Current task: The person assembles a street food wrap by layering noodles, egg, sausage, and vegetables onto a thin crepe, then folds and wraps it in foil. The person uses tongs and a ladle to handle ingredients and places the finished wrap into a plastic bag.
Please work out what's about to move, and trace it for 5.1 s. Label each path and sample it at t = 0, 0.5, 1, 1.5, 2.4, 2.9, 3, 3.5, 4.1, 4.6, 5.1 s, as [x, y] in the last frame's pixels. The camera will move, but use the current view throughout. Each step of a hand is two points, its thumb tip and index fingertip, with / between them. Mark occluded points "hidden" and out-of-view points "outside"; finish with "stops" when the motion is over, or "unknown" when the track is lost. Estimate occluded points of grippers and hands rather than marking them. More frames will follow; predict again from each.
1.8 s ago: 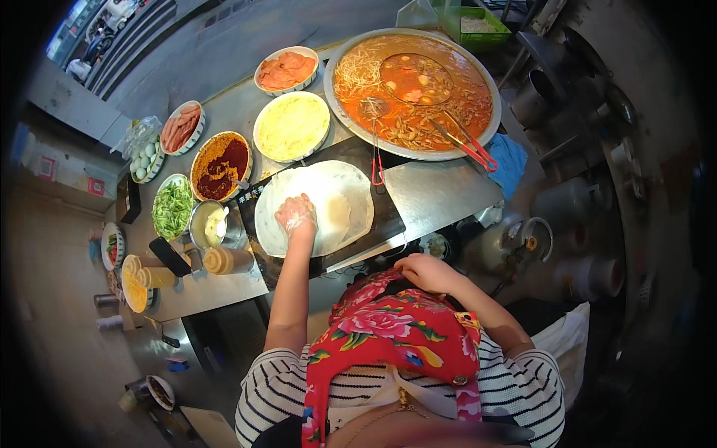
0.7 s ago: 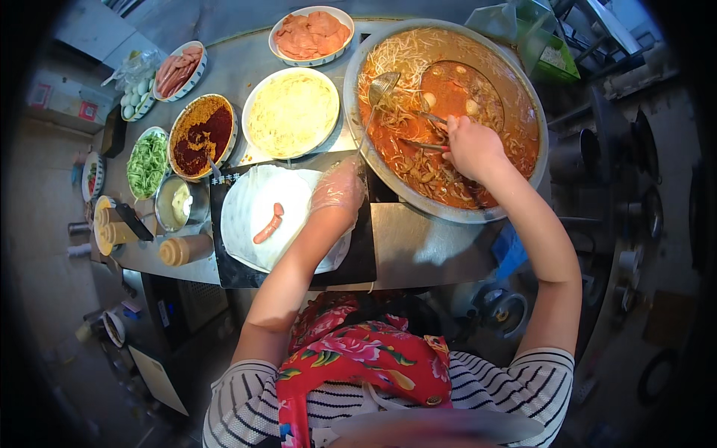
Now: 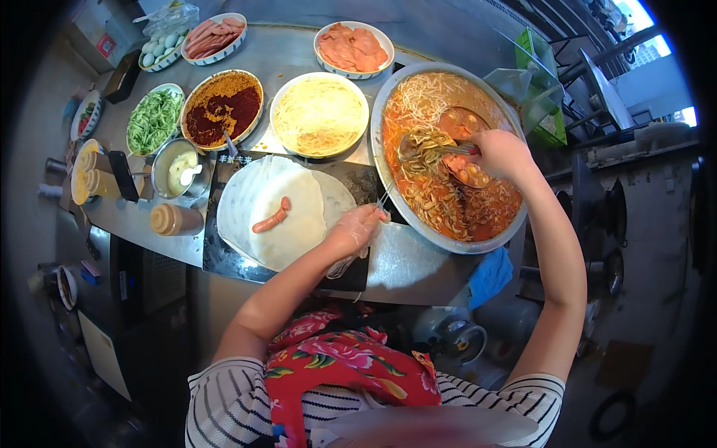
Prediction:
red-handled metal tongs: [454, 149] [423, 117] [414, 115] [447, 149] [449, 174] [549, 156] [558, 156] [479, 158] [462, 190] [441, 193] [464, 193]
wire strainer ladle with red handle: [399, 174] [401, 180] [403, 185] [393, 176] [399, 176] [479, 118] [484, 115] [396, 148] [402, 134] [414, 146] [400, 168]
bunch of bean sprouts: hidden [422, 98] [416, 103] [402, 148] [414, 150] [530, 88] [539, 86] [421, 137] hidden hidden hidden
left hand: [380, 217]/[383, 222] [380, 218]/[386, 230] [385, 228]/[388, 236] [380, 210]/[385, 221] [384, 219]/[381, 225] [437, 198]/[427, 200] [439, 195]/[427, 202] [381, 173]/[380, 183] [380, 170]/[373, 169] [372, 198]/[371, 194] [361, 221]/[357, 220]
right hand: [474, 162]/[473, 154] [443, 125]/[441, 118] [431, 119]/[431, 117] [477, 166]/[477, 145] [457, 195]/[461, 172] [533, 177]/[550, 150] [540, 182]/[556, 153] [493, 178]/[492, 171] [467, 200]/[469, 196] [441, 206]/[455, 202] [469, 207]/[474, 199]

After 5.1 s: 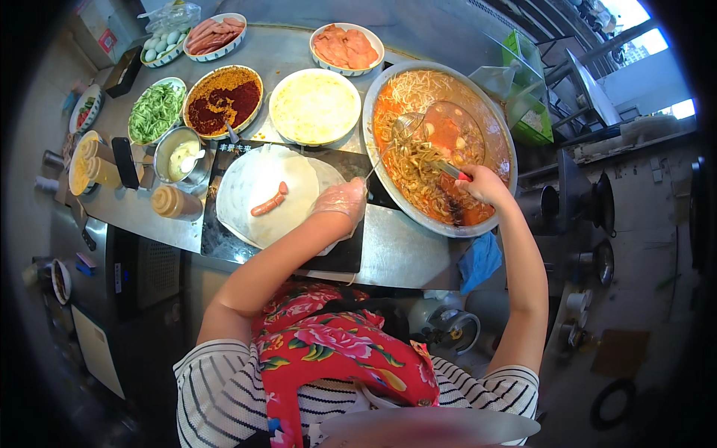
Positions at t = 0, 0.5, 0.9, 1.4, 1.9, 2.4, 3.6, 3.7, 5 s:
red-handled metal tongs: [450, 170] [439, 160] [436, 176] [462, 169] [492, 155] [447, 171] [453, 181] [462, 176] [487, 179]
wire strainer ladle with red handle: [390, 148] [394, 176] [388, 160] [392, 175] [389, 175] [400, 179] [402, 184] [402, 181] [400, 205]
bunch of brown noodles: hidden hidden hidden [426, 171] [455, 141] [418, 162] [423, 164] [424, 161] [453, 160]
left hand: [356, 195]/[351, 195] [378, 206]/[381, 213] [373, 195]/[372, 205] [371, 211]/[372, 217] [372, 212]/[374, 217] [379, 213]/[382, 222] [390, 219]/[390, 228] [393, 215]/[395, 225] [399, 118]/[394, 119]
right hand: [456, 184]/[460, 178] [459, 175]/[465, 165] [442, 188]/[445, 182] [476, 183]/[473, 170] [504, 175]/[503, 150] [462, 193]/[469, 163] [457, 194]/[465, 178] [468, 191]/[476, 171] [491, 195]/[497, 175]

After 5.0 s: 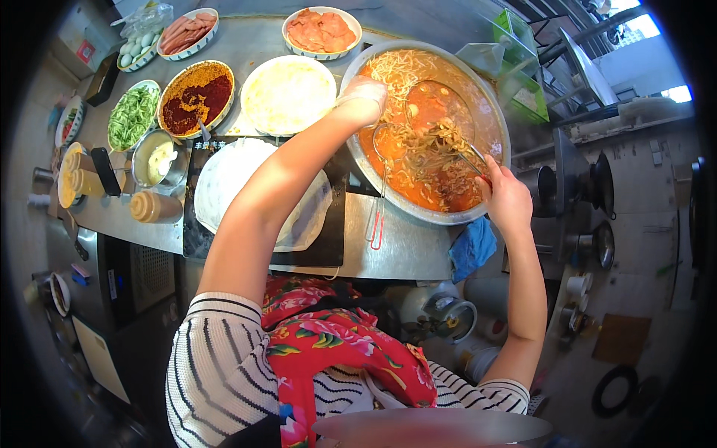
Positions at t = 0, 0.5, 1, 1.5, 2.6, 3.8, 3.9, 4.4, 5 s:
red-handled metal tongs: [476, 164] [492, 155] [357, 198] [270, 208] [302, 81] [265, 204] [296, 183] [291, 196] [289, 201]
bunch of brown noodles: [438, 143] [459, 123] [331, 145] [271, 201] [281, 190] [276, 195] stops
portion of shredded potato: hidden hidden hidden hidden [302, 88] [269, 204] stops
left hand: [378, 100]/[373, 102] [346, 147]/[349, 126] [232, 227]/[231, 218] [227, 219]/[229, 206] [263, 212]/[261, 209] [231, 225]/[230, 214] [236, 231]/[238, 219] [226, 157]/[229, 147] [233, 184]/[234, 174]
right hand: [481, 180]/[488, 158] [495, 173]/[504, 149] [361, 222]/[366, 181] [293, 225]/[292, 196] [321, 90]/[324, 78] [296, 223]/[288, 190] [318, 202]/[309, 170] [323, 210]/[314, 178] [309, 228]/[306, 197]

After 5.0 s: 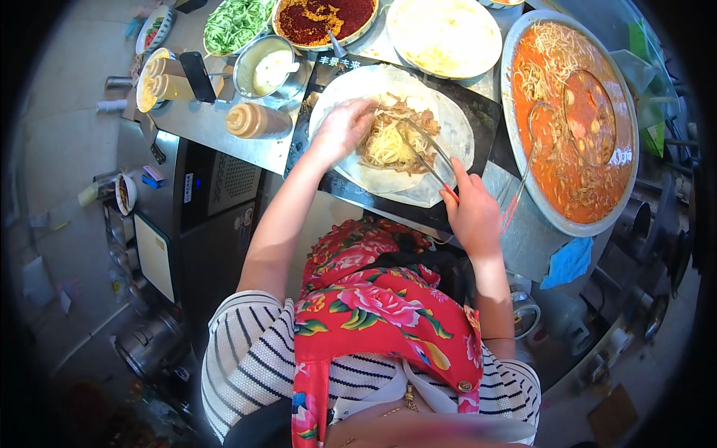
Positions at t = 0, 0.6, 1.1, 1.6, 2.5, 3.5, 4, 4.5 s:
red-handled metal tongs: [435, 161] [440, 180] [442, 169] [449, 178] [454, 169] [445, 171] [450, 172] [440, 31]
left hand: [369, 118]/[373, 106] [359, 140]/[360, 129] [365, 114]/[364, 108] [400, 123]/[402, 123] [365, 113]/[367, 105] [369, 114]/[363, 108] [382, 124]/[377, 117] [324, 130]/[326, 125]
right hand: [447, 197]/[456, 166] [453, 214]/[459, 183] [437, 203]/[451, 174] [448, 201]/[462, 169] [451, 201]/[471, 169] [446, 199]/[465, 168] [447, 203]/[469, 174] [435, 37]/[446, 12]

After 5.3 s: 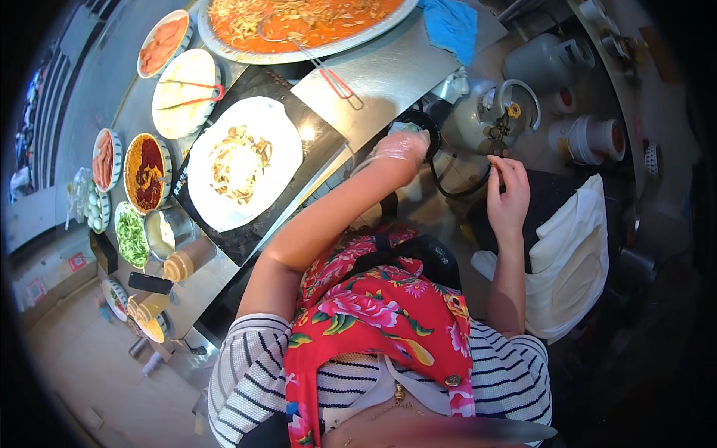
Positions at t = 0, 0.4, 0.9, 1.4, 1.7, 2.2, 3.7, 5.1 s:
squeeze bottle of brown sauce: [188, 259] [188, 259] [188, 259] [220, 266] [236, 259] [251, 226] [258, 204] [215, 271]
left hand: [416, 150]/[415, 144] [386, 194]/[397, 193] [186, 332]/[181, 317] [188, 315]/[191, 300] [193, 339]/[195, 325] [196, 359]/[195, 345] [214, 376]/[212, 363] [189, 320]/[187, 304]
right hand: [494, 172]/[492, 160] [461, 194]/[455, 186] [226, 273]/[235, 283] [200, 260]/[210, 274] [203, 271]/[221, 294] [222, 233]/[233, 268] [222, 209]/[229, 226] [186, 269]/[196, 274]

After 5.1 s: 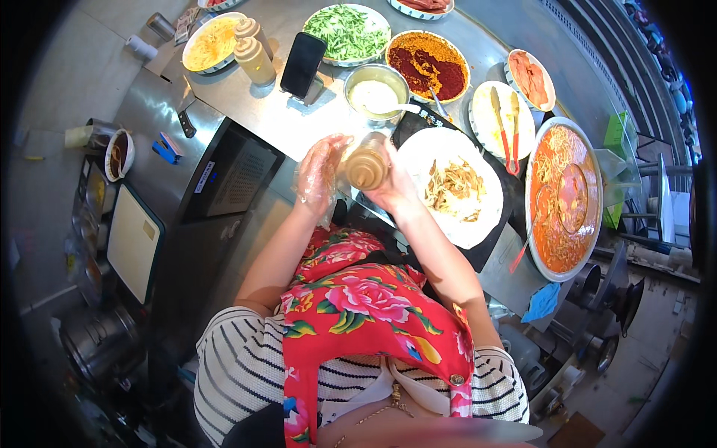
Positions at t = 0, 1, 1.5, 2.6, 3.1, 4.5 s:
red-handled metal tongs: [506, 131] [506, 131] [506, 131] [506, 131] [506, 131] [479, 188]
squeeze bottle of brown sauce: [367, 164] [355, 122] stops
white soup spoon: [391, 108] [362, 91] [445, 131] [383, 104] stops
metal chili spoon: [437, 103] [437, 103] [437, 103] [429, 68] [485, 193] [461, 98]
left hand: [324, 145]/[340, 137] [293, 92]/[306, 91] [286, 114]/[302, 112] [265, 141]/[280, 138] [294, 128]/[307, 128] [445, 222]/[446, 210]
right hand: [393, 142]/[372, 145] [385, 91]/[379, 86] [467, 146]/[462, 138] [443, 82]/[443, 76] [497, 211]/[499, 203] [487, 221]/[499, 202]

